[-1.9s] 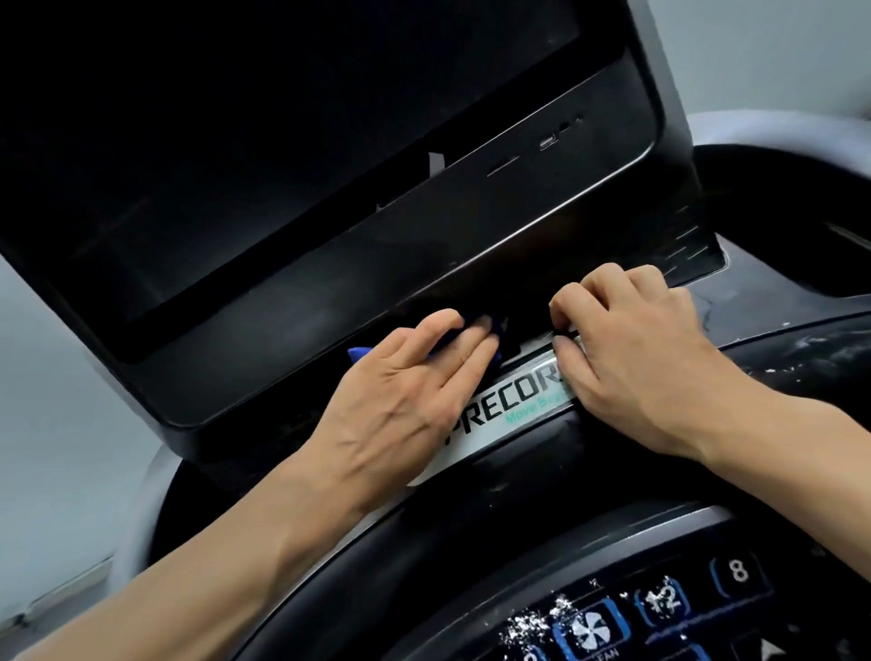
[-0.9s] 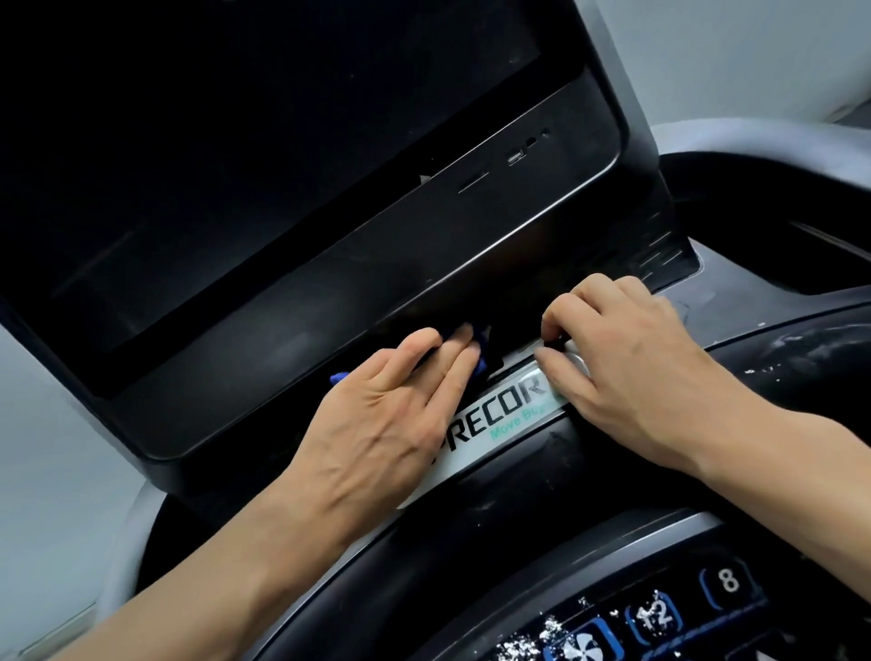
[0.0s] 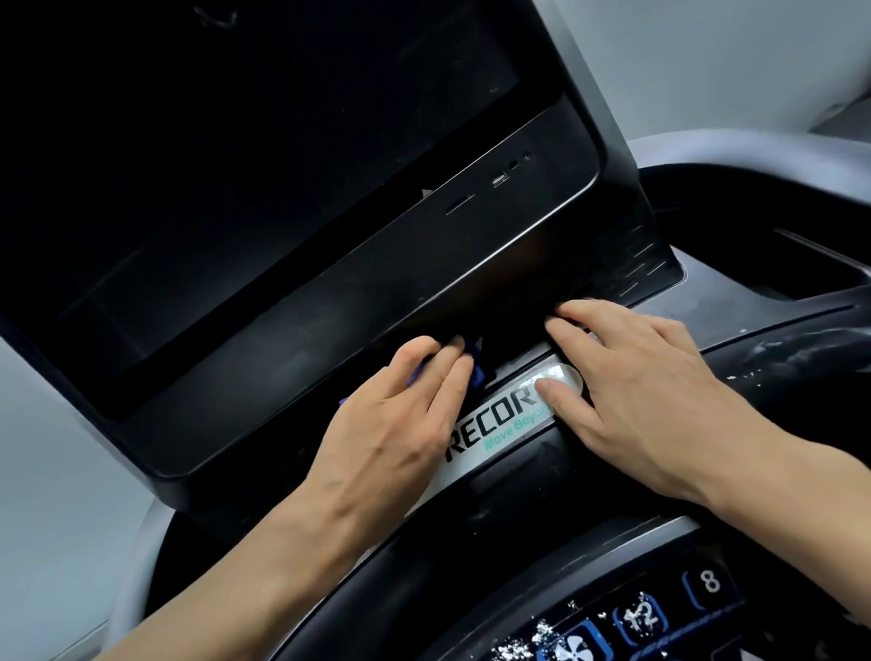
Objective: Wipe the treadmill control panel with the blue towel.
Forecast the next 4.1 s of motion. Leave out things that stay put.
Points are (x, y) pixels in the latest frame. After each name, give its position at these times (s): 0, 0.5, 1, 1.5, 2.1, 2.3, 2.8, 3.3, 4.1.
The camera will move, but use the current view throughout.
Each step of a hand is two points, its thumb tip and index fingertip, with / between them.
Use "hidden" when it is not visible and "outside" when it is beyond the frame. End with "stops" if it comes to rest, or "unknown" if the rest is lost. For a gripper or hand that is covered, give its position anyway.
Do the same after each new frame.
blue towel: (472, 373) (502, 348) (486, 379) (498, 338) (446, 351) (451, 338) (465, 331) (502, 304) (498, 306)
left hand: (420, 375)/(438, 350) (429, 375)/(472, 338) (491, 452)/(497, 379) (447, 370)/(478, 338) (458, 374)/(471, 319) (454, 368)/(478, 317) (447, 389)/(476, 338) (481, 350)/(505, 313) (470, 361)/(495, 324)
right hand: (541, 377)/(546, 319) (541, 376)/(546, 332) (541, 378)/(547, 335) (541, 377)/(548, 338) (544, 375)/(546, 328) stops

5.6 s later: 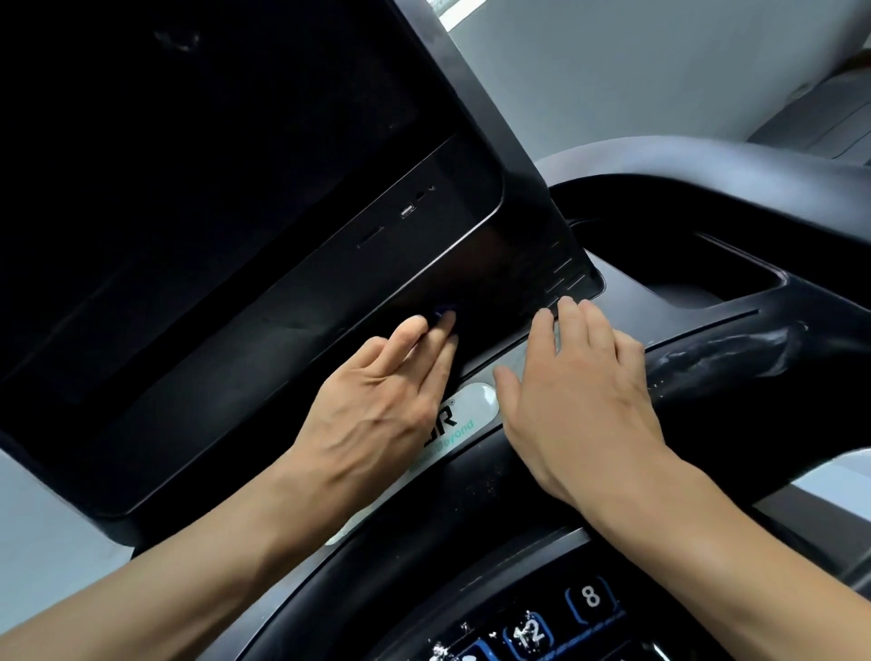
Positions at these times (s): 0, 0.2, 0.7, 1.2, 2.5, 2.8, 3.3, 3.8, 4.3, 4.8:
blue towel: (441, 315) (448, 311) (426, 342) (485, 330) (481, 350) (438, 326) (468, 310) (519, 318) (537, 306) (517, 308)
left hand: (418, 364)/(437, 320) (415, 370)/(437, 323) (421, 382)/(455, 338) (438, 371)/(474, 340) (425, 380)/(451, 343) (454, 364)/(474, 312) (476, 334)/(494, 313) (463, 366)/(493, 328) (469, 348)/(506, 310) (465, 354)/(489, 312)
right hand: (502, 358)/(552, 297) (503, 357)/(551, 295) (507, 355)/(551, 296) (502, 357)/(548, 296) (530, 362)/(542, 352) (530, 362)/(544, 349) (526, 371)/(544, 346) (542, 360)/(588, 323) (535, 344)/(592, 290) (532, 345)/(592, 291)

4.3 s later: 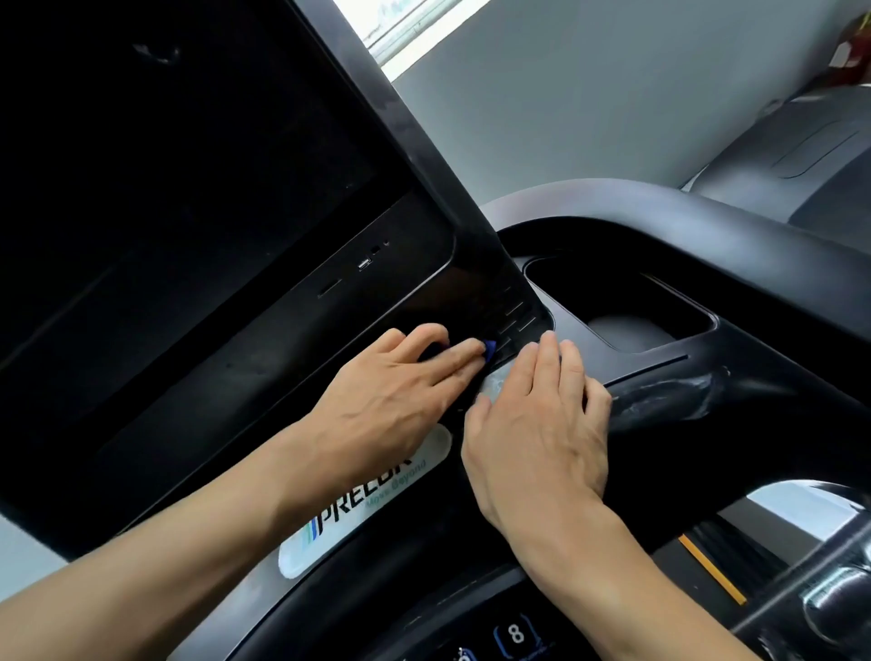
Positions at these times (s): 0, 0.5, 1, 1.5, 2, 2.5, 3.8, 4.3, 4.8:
blue towel: (489, 350) (470, 351) (473, 343) (476, 334) (480, 326) (488, 324) (403, 377) (449, 342) (496, 339)
left hand: (423, 392)/(462, 352) (419, 398)/(446, 352) (421, 397)/(433, 344) (437, 371)/(456, 316) (428, 373)/(451, 330) (433, 381)/(459, 333) (392, 424)/(444, 375) (440, 386)/(478, 343) (447, 387)/(471, 343)
right hand: (484, 388)/(539, 335) (483, 388)/(540, 336) (485, 386)/(541, 329) (481, 385)/(538, 330) (481, 391)/(539, 338) (487, 411)/(544, 364) (489, 373)/(547, 322) (521, 386)/(547, 320) (522, 384)/(549, 321)

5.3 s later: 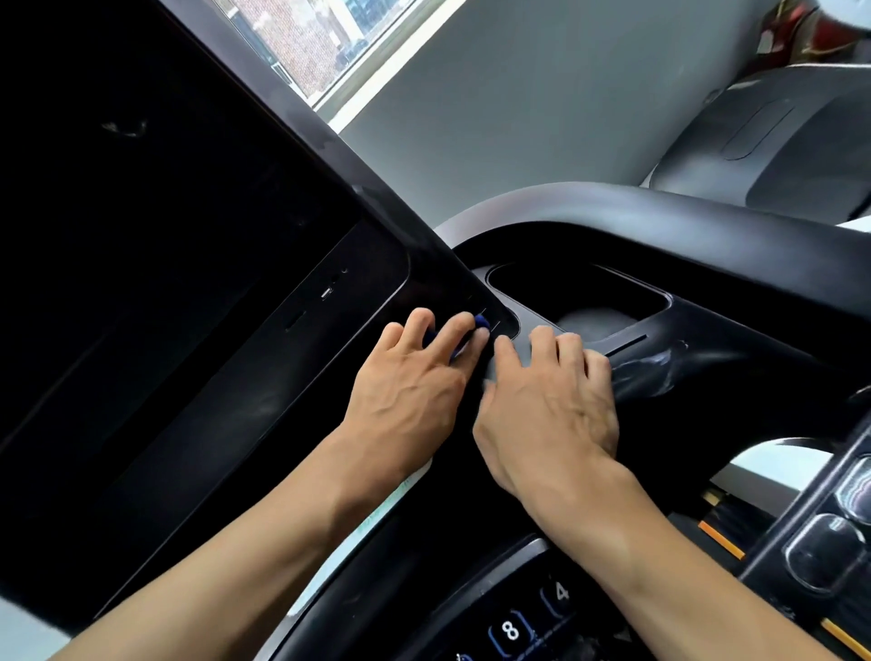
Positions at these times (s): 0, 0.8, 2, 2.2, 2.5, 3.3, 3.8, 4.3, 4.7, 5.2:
blue towel: (479, 322) (476, 333) (470, 288) (395, 363) (431, 319) (399, 368) (457, 348) (477, 333) (433, 388) (360, 488)
left hand: (449, 373)/(465, 325) (449, 380)/(463, 335) (437, 352)/(452, 294) (391, 405)/(418, 336) (416, 348)/(444, 302) (383, 394)/(414, 361) (432, 383)/(468, 348) (462, 369)/(488, 351) (422, 425)/(444, 392) (333, 531)/(366, 518)
right hand: (488, 376)/(499, 335) (505, 381)/(537, 347) (505, 374)/(533, 342) (504, 373)/(530, 336) (503, 373)/(526, 333) (501, 370)/(524, 333) (504, 373)/(525, 332) (531, 368)/(533, 330) (529, 367)/(534, 329) (551, 395)/(548, 375)

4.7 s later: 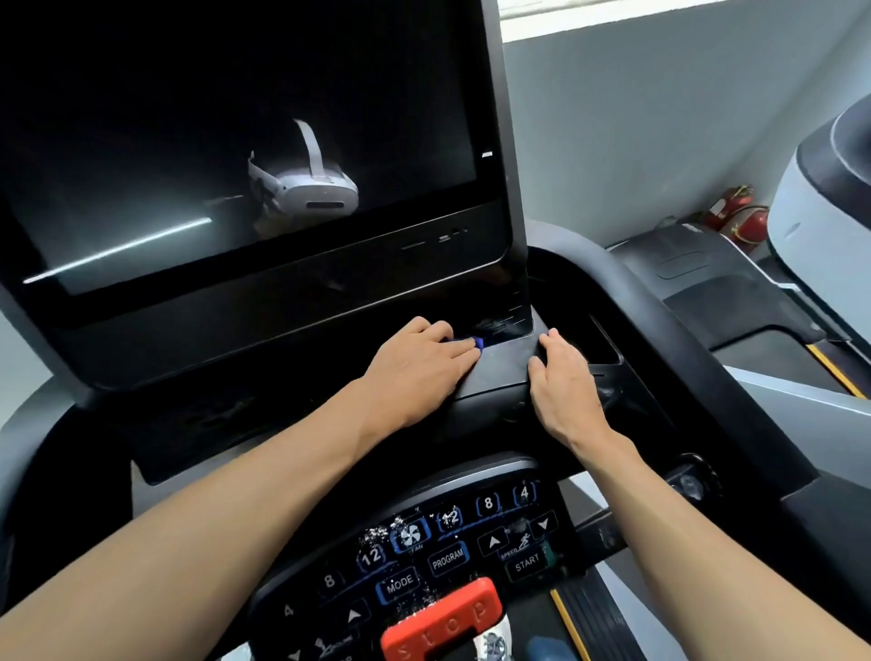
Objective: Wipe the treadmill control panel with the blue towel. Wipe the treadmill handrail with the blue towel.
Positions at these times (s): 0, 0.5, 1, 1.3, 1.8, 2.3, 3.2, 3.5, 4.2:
blue towel: (475, 343) (413, 387) (319, 444) (237, 503) (214, 566) (202, 545) outside outside outside
left hand: (459, 365)/(477, 349) (384, 407)/(404, 408) (294, 498)/(278, 399) (286, 567)/(217, 483) (205, 600)/(196, 590) outside outside outside outside
right hand: (535, 360)/(543, 337) (550, 385)/(547, 371) (282, 449)/(289, 473) (231, 519)/(233, 505) (209, 595)/(237, 570) (209, 517)/(193, 518) outside outside outside/(46, 610)

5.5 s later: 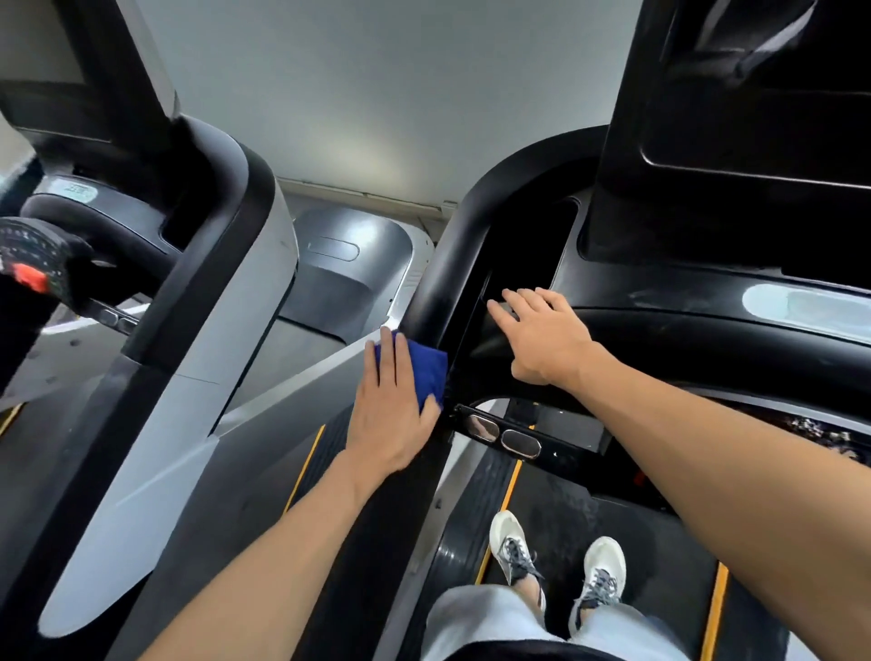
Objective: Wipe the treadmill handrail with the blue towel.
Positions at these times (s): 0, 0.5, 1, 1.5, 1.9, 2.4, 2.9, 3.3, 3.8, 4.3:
blue towel: (419, 371) (427, 356) (438, 342) (415, 384) (442, 310) (472, 238) (494, 203) (474, 255) (523, 159) (506, 170)
left hand: (429, 395)/(396, 339) (446, 383)/(392, 338) (450, 362)/(406, 316) (432, 403)/(374, 363) (465, 332)/(402, 307) (493, 255)/(440, 223) (510, 225)/(470, 184) (483, 293)/(469, 228) (542, 205)/(537, 140) (520, 213)/(516, 161)
right hand: (511, 355)/(491, 294) (506, 353)/(496, 293) (504, 370)/(494, 298) (510, 367)/(497, 296) (502, 336)/(501, 286) (525, 287)/(548, 236) (533, 278)/(559, 232) (539, 282)/(564, 234) (557, 273)/(566, 256) (563, 277)/(578, 263)

